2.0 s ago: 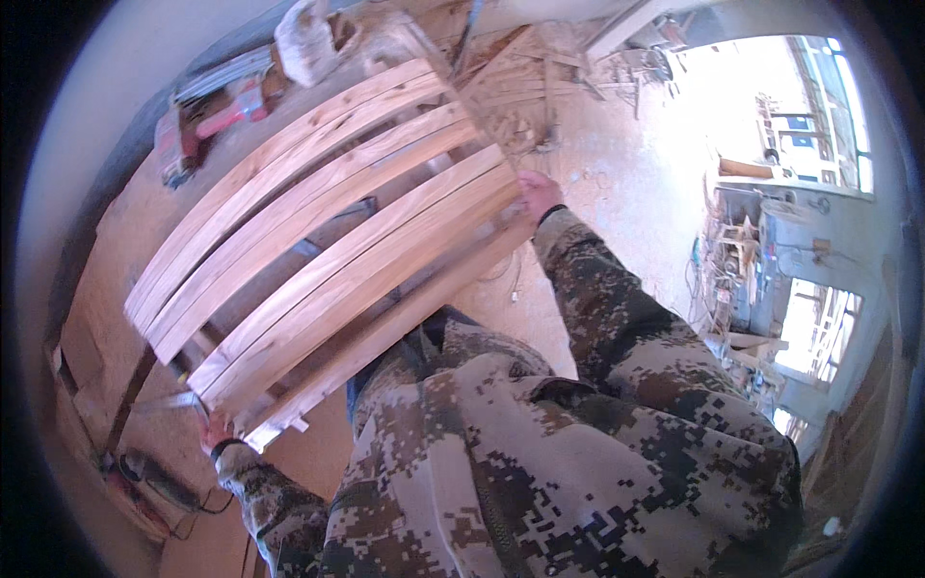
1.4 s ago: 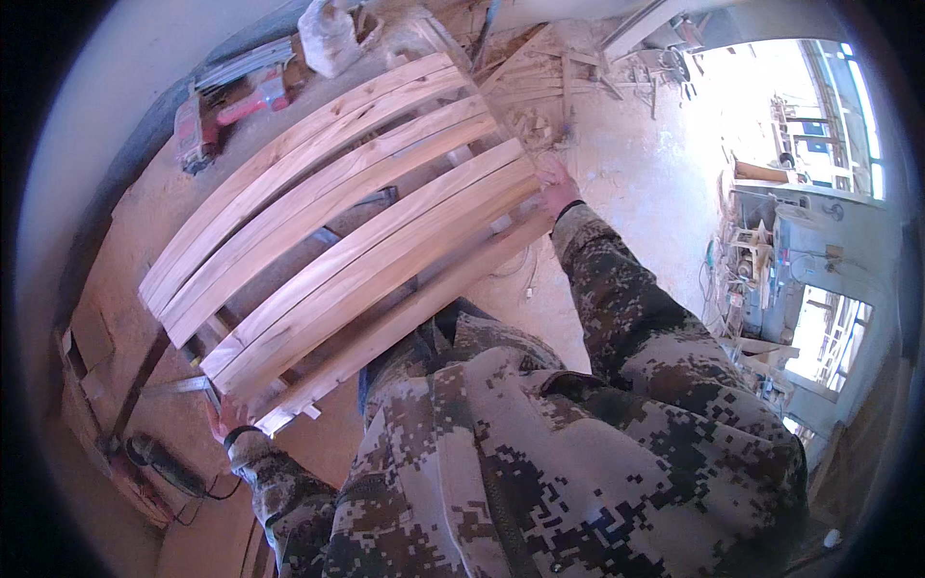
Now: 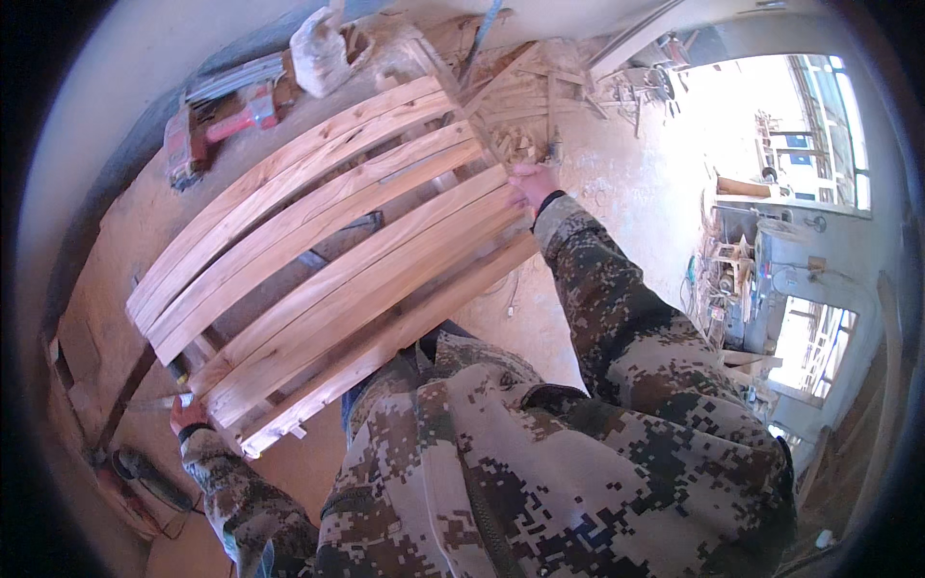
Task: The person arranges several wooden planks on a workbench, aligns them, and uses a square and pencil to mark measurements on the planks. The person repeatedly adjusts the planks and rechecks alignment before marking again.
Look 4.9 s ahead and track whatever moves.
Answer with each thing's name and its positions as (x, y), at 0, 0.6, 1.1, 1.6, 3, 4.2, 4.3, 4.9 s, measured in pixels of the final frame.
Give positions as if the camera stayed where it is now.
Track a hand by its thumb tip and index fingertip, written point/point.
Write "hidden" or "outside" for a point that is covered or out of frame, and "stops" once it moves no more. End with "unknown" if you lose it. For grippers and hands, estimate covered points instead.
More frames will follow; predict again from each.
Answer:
long wooden plank: (364, 296) (368, 294) (364, 298) (363, 296) (387, 269) (362, 282) (365, 280) (358, 297)
long wooden plank: (353, 282) (358, 278) (353, 283) (352, 281) (376, 254) (352, 267) (354, 266) (351, 278)
long wooden plank: (341, 267) (349, 262) (343, 267) (342, 265) (368, 240) (345, 253) (346, 252) (341, 258)
left hand: (177, 395)/(182, 387) (195, 388)/(172, 384) (199, 388)/(172, 384) (207, 378)/(181, 378) (314, 344)/(308, 286) (312, 342)/(308, 285) (312, 337)/(310, 285) (329, 328)/(322, 276)
right hand: (511, 177)/(510, 168) (509, 181)/(511, 175) (507, 180)/(506, 176) (508, 180)/(510, 171) (506, 175)/(508, 161) (512, 197)/(511, 186) (516, 198)/(513, 186) (513, 244)/(506, 228)

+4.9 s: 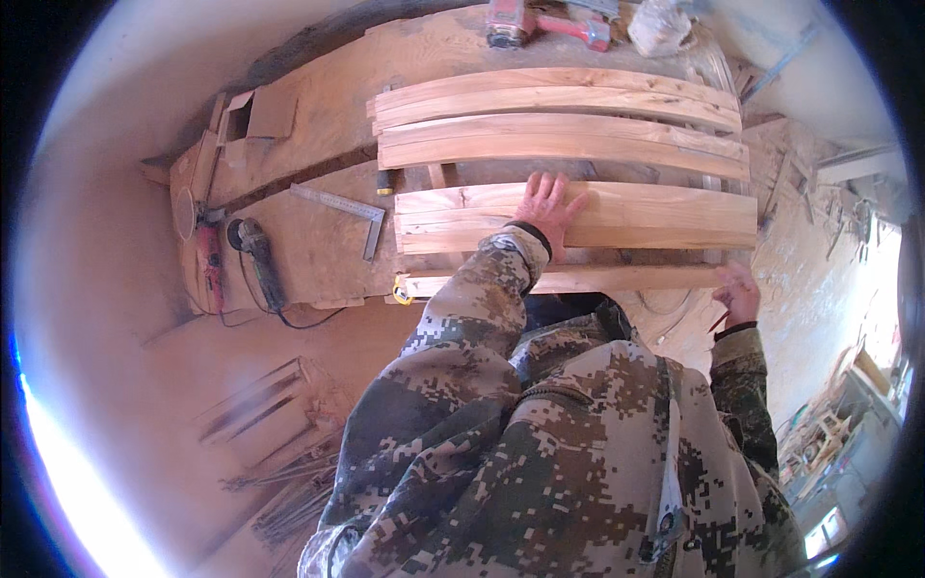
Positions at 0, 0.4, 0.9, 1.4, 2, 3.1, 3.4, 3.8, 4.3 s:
metal try square: (351, 207) (351, 207) (345, 209) (554, 189) (574, 196) (582, 196) (583, 195) (582, 190) (582, 187)
red pencil: (720, 319) (661, 353) (623, 332) hidden hidden (603, 340) (611, 313) (614, 295) (608, 228)
left hand: (560, 241)/(585, 195) (410, 225)/(389, 206) (369, 240)/(362, 224) (523, 269)/(541, 248) (531, 265)/(546, 252) (540, 267)/(551, 257) stops
right hand: (729, 278)/(729, 262) (654, 315)/(649, 302) (630, 316)/(625, 306) (615, 326)/(611, 312) (608, 339)/(606, 324) (645, 312)/(604, 329) (618, 309)/(602, 310) (611, 299)/(610, 286) (605, 251)/(611, 221)

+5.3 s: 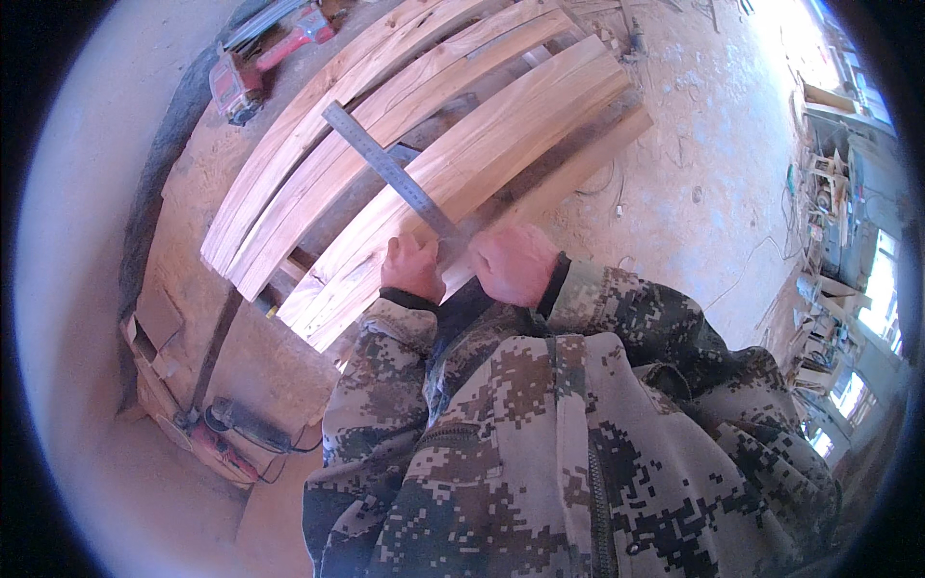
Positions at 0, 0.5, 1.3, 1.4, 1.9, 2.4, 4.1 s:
metal try square: (397, 178) (402, 180) (398, 179) (401, 179) (433, 160) (427, 159) (415, 151)
red pencil: (471, 249) (487, 211) (489, 253) (489, 256) (545, 204) (544, 195) (569, 114)
left hand: (432, 265)/(434, 250) (428, 266)/(431, 252) (428, 263)/(434, 253) (429, 265)/(434, 254) (449, 247)/(451, 231) (444, 248)/(447, 232) (441, 242)/(444, 232)
right hand: (480, 254)/(480, 252) (480, 226)/(469, 211) (485, 261)/(478, 249) (493, 265)/(490, 257) (524, 232)/(511, 214) (517, 232)/(503, 211) (450, 170)/(439, 150)

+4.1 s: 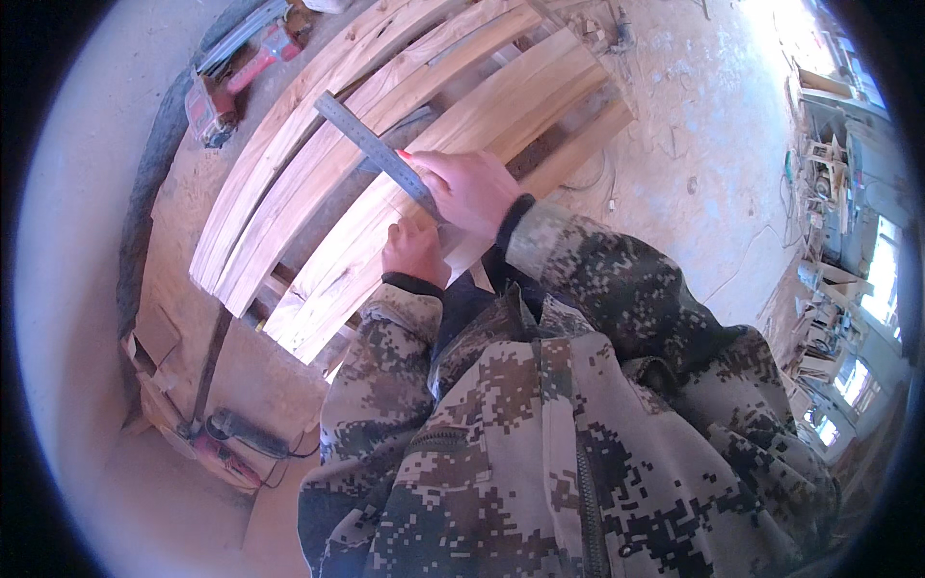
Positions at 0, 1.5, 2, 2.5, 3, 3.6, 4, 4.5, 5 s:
metal try square: (392, 163) (243, 352) stops
red pencil: (412, 160) (389, 446) (266, 332) (228, 394) stops
long wooden plank: (538, 185) (538, 185) (538, 185) (538, 185) (453, 219) (464, 209) (475, 201) stops
long wooden plank: (374, 126) (374, 126) (374, 126) (374, 126) (374, 126) (374, 126) (385, 113) (397, 121) (374, 133)
long knotty wooden plank: (361, 110) (361, 110) (361, 110) (361, 110) (361, 110) (361, 110) (372, 100) (380, 97) (352, 112)
left hand: (429, 251)/(431, 241) (415, 291)/(411, 276) (299, 302)/(296, 290) (352, 271)/(324, 255) (385, 280)/(366, 257) (382, 312)/(375, 294) (354, 195)/(349, 173) (354, 187)/(348, 159) (357, 188)/(352, 162)
right hand: (430, 179)/(418, 159) (463, 294)/(463, 292) (520, 275)/(514, 257) (543, 298)/(537, 282) (539, 304)/(533, 289) (474, 219)/(466, 209) (478, 222)/(473, 217) (483, 227)/(477, 224) (488, 223)/(482, 220)

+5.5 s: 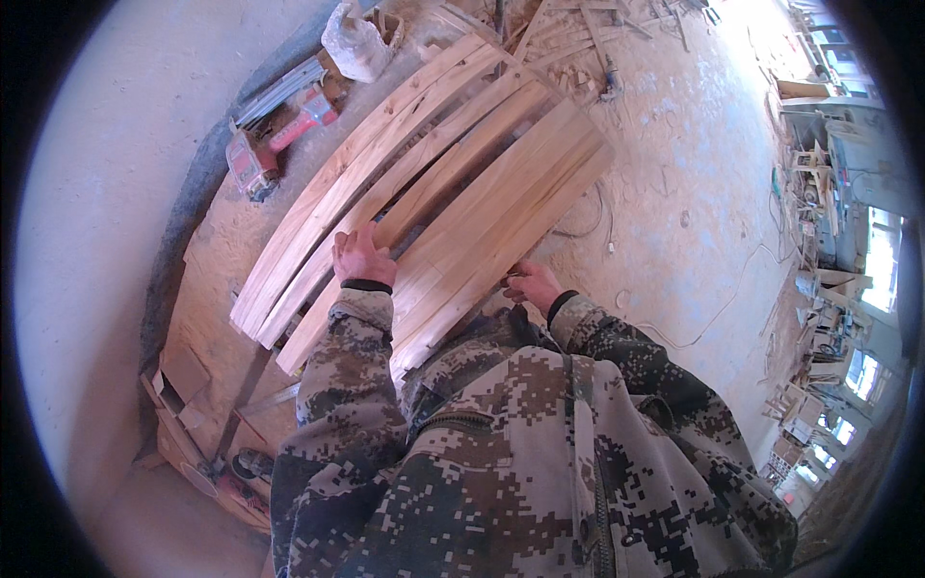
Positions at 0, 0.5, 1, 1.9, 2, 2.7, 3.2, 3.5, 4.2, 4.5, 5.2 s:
long wooden plank: (491, 266) (494, 258) (488, 265) (480, 281) stops
long wooden plank: (413, 207) (421, 195) (429, 177) (417, 189) (407, 194) (405, 214) (395, 216) (405, 210) (433, 211) (402, 268) (431, 267)
long knotty wooden plank: (382, 192) (403, 176) (414, 164) (403, 178) (394, 183) (367, 206) stops
left hand: (381, 253)/(372, 224) (386, 244)/(374, 204) (388, 240)/(368, 192) (381, 246)/(363, 202) (372, 256)/(353, 218) (268, 350)/(284, 350) (274, 341)/(288, 340) (275, 361)/(284, 356) (270, 395)/(272, 381) (269, 407)/(274, 399) (281, 389)/(290, 378)
right hand: (510, 280)/(501, 273) (505, 281)/(499, 280) (511, 280)/(504, 273) (522, 278)/(516, 275) (525, 274)/(517, 272) (435, 184)/(434, 184) (411, 162)/(423, 159) (433, 170)/(431, 166) (494, 182)/(463, 154) (505, 160)/(475, 148) (508, 203)/(495, 190)

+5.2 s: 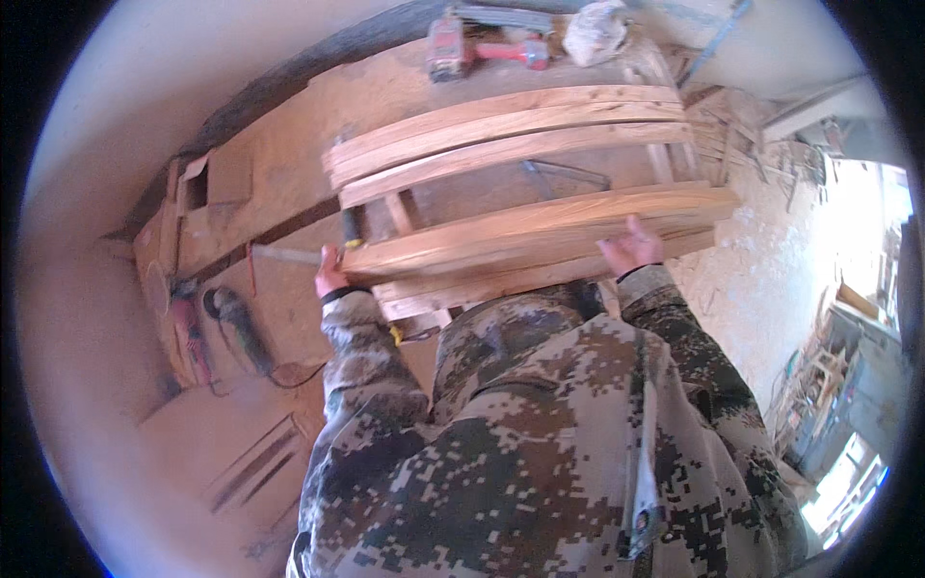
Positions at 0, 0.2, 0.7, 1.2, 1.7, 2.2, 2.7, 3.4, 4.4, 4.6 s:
long wooden plank: (532, 231) (539, 246) (557, 242) (541, 248) stops
long knotty wooden plank: (494, 152) (494, 152) (494, 152) (507, 153) (517, 175) (588, 162) (584, 173) (534, 205) (544, 225) (544, 225)
left hand: (323, 247)/(337, 244) (324, 253)/(333, 256) (331, 187)/(338, 194) (340, 199)/(335, 196) (320, 247)/(310, 219) (349, 244)/(338, 223) (350, 252)/(338, 226) (359, 245)/(353, 225) (344, 239)/(337, 226) (345, 202)/(335, 190)
right hand: (625, 221)/(617, 207) (616, 231)/(608, 232) (602, 244)/(603, 266) (595, 186)/(583, 188) (642, 149)/(617, 133) (680, 155)/(651, 129) (667, 167)/(645, 146) (659, 183)/(637, 173) (569, 216)/(581, 219) (575, 215)/(579, 212)

